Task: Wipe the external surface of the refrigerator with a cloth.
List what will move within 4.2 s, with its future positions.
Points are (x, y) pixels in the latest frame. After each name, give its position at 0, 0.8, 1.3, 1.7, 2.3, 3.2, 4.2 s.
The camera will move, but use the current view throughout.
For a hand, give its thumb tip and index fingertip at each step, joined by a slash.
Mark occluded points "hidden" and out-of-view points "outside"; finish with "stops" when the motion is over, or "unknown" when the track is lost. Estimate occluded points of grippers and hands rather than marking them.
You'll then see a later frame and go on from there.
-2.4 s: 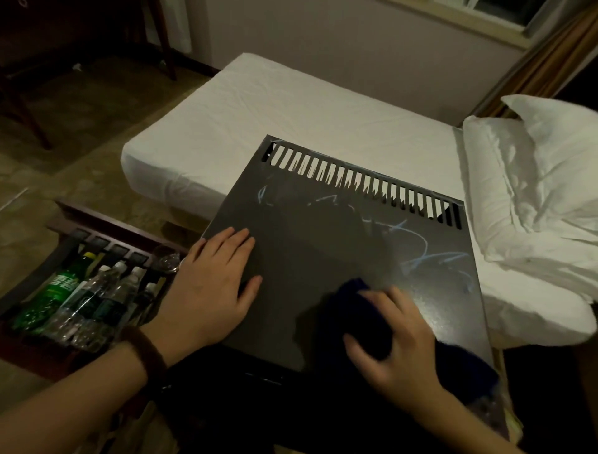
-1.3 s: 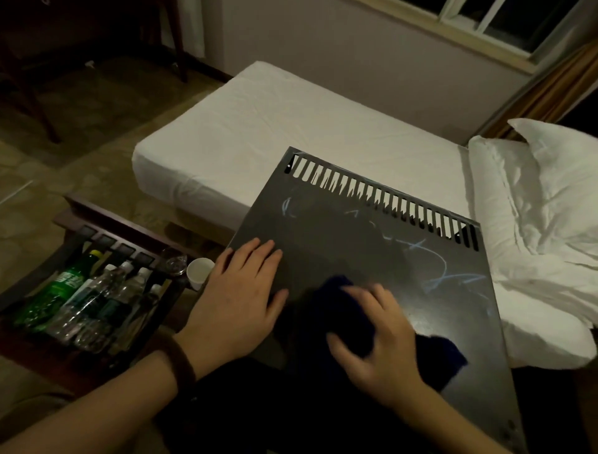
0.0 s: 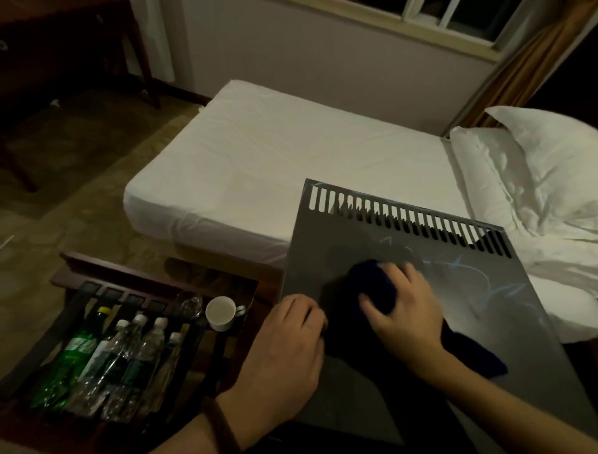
dark blue cloth: (383, 304) (460, 319) (542, 389) (511, 298) (453, 254) (502, 290) (495, 246)
left hand: (332, 329)/(337, 317) (408, 329)/(409, 304) (467, 344)/(438, 307) (455, 338)/(436, 297) (448, 328)/(433, 304) (443, 321)/(433, 298) (382, 279)/(359, 242)
right hand: (355, 288)/(366, 264) (451, 301)/(453, 274) (513, 386)/(516, 346) (503, 290)/(515, 271) (432, 233)/(440, 219) (483, 299)/(496, 251) (483, 261)/(489, 233)

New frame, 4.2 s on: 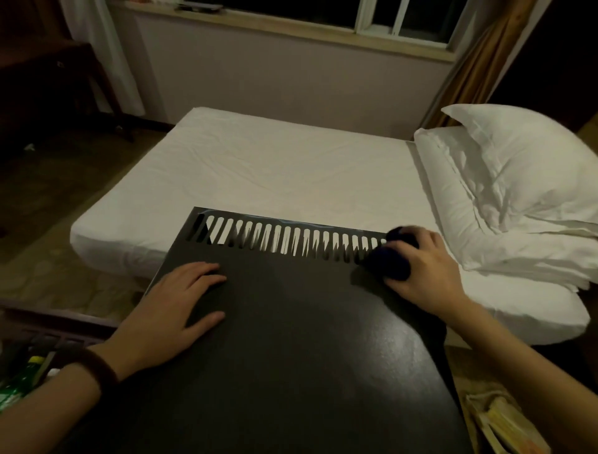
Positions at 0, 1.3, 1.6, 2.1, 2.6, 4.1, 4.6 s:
dark blue cloth: (392, 259) (252, 239) (240, 208) (196, 216) (197, 206) outside outside
left hand: (230, 315)/(230, 272) (229, 301)/(230, 263) (228, 299)/(231, 262) (227, 298)/(228, 263) (226, 300)/(229, 263) (137, 296)/(143, 298) outside
right hand: (381, 277)/(385, 246) (240, 246)/(246, 222) (228, 219)/(232, 201) (180, 212)/(189, 200) (182, 198)/(193, 186) outside/(92, 423) outside

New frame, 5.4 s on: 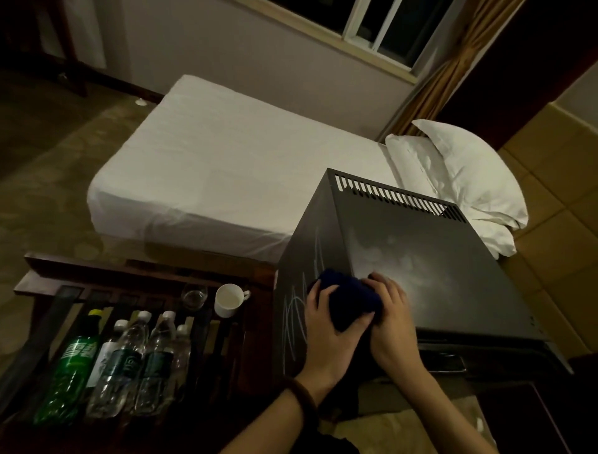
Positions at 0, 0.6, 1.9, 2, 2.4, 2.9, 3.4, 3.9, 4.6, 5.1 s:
dark blue cloth: (349, 300) (332, 300) (329, 320) (328, 319) (331, 311) (308, 245) (312, 226) (307, 348) (292, 334) (283, 346)
left hand: (379, 317)/(351, 284) (348, 311)/(331, 290) (343, 317)/(335, 307) (341, 320)/(333, 307) (350, 324)/(334, 296) (318, 251)/(310, 242) (323, 234)/(316, 220) (316, 376)/(314, 344) (302, 341)/(291, 322) (292, 353)/(281, 338)
right hand: (362, 304)/(359, 281) (364, 298)/(361, 280) (347, 299)/(359, 270) (346, 299)/(358, 270) (358, 326)/(369, 315) (343, 310)/(351, 284) (342, 300)/(353, 278) (342, 305)/(351, 285) (312, 374)/(313, 350) (316, 362)/(312, 354)

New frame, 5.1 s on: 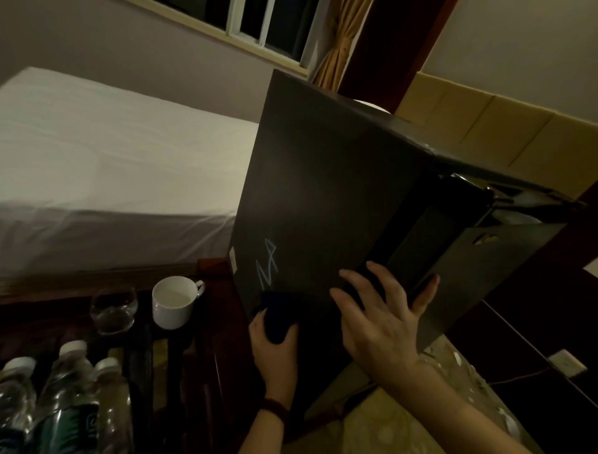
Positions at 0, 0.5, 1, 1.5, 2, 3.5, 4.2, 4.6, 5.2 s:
dark blue cloth: (279, 316) (270, 323) (274, 288) (273, 236) (287, 224) (298, 166) (284, 280) (446, 317) outside
left hand: (295, 321)/(274, 306) (284, 327)/(264, 314) (291, 299)/(274, 277) (288, 245)/(271, 226) (306, 236)/(285, 215) (321, 171)/(295, 158) (293, 285)/(283, 268) (513, 353)/(439, 290) outside
right hand: (349, 291)/(342, 282) (371, 299)/(415, 269) (357, 292)/(432, 269) (356, 283)/(432, 270) (359, 284)/(430, 271) (363, 286)/(430, 271) (365, 288)/(429, 269) (467, 360)/(488, 294) outside

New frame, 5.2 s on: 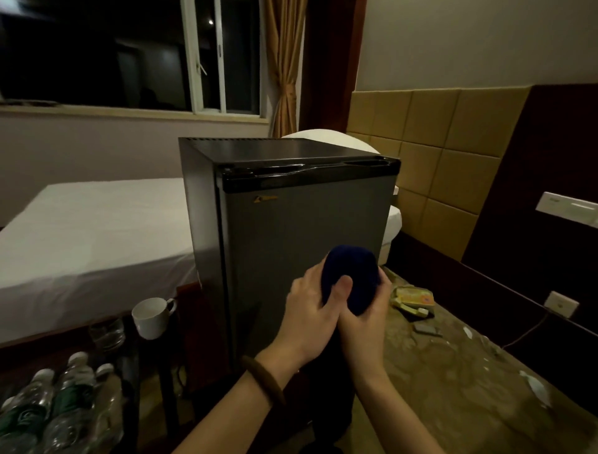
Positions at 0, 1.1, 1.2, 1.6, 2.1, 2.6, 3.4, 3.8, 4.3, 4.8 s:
dark blue cloth: (351, 286) (447, 149) (439, 142) (408, 130) (430, 137) (409, 188) (362, 278) (331, 273) (337, 261) (344, 263)
left hand: (350, 271)/(350, 257) (445, 124)/(436, 125) (438, 120)/(431, 117) (407, 124)/(396, 118) (423, 135)/(417, 129) (411, 181)/(412, 172) (367, 275)/(364, 270) (365, 274)/(363, 269) (370, 268)/(366, 265) (370, 271)/(365, 268)
right hand: (326, 285)/(363, 260) (433, 142)/(434, 139) (427, 135)/(427, 132) (396, 128)/(397, 122) (422, 126)/(413, 123) (399, 172)/(385, 170) (361, 297)/(352, 276) (331, 270)/(323, 260) (338, 260)/(330, 248) (345, 266)/(338, 252)

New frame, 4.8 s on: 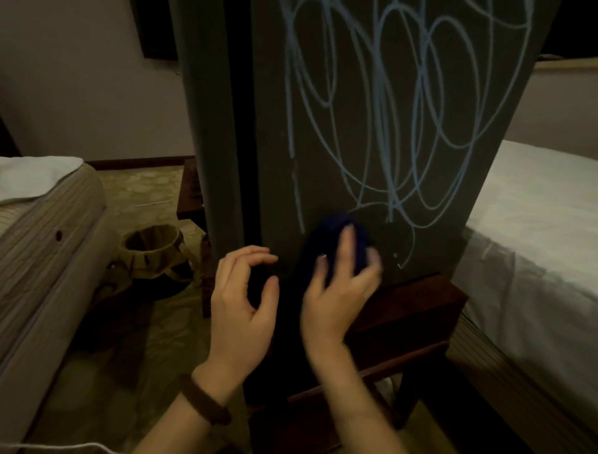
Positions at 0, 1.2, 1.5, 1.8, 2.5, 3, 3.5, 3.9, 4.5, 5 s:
dark blue cloth: (332, 253) (313, 286) (376, 237) (313, 256) (302, 168) (313, 171) (315, 221) (309, 186) (315, 224) (316, 169)
left hand: (275, 274)/(276, 254) (294, 281)/(284, 251) (296, 284)/(287, 251) (280, 302)/(280, 269) (271, 270)/(271, 246) (273, 215)/(268, 193) (279, 219)/(273, 200) (272, 222)/(271, 200) (267, 221)/(269, 203) (266, 222)/(273, 203)
right hand: (322, 254)/(346, 223) (297, 301)/(303, 259) (378, 223)/(404, 202) (301, 267)/(296, 230) (296, 176)/(300, 122) (307, 185)/(313, 134) (302, 232)/(307, 183) (288, 210)/(301, 157) (297, 244)/(296, 196) (299, 188)/(305, 133)

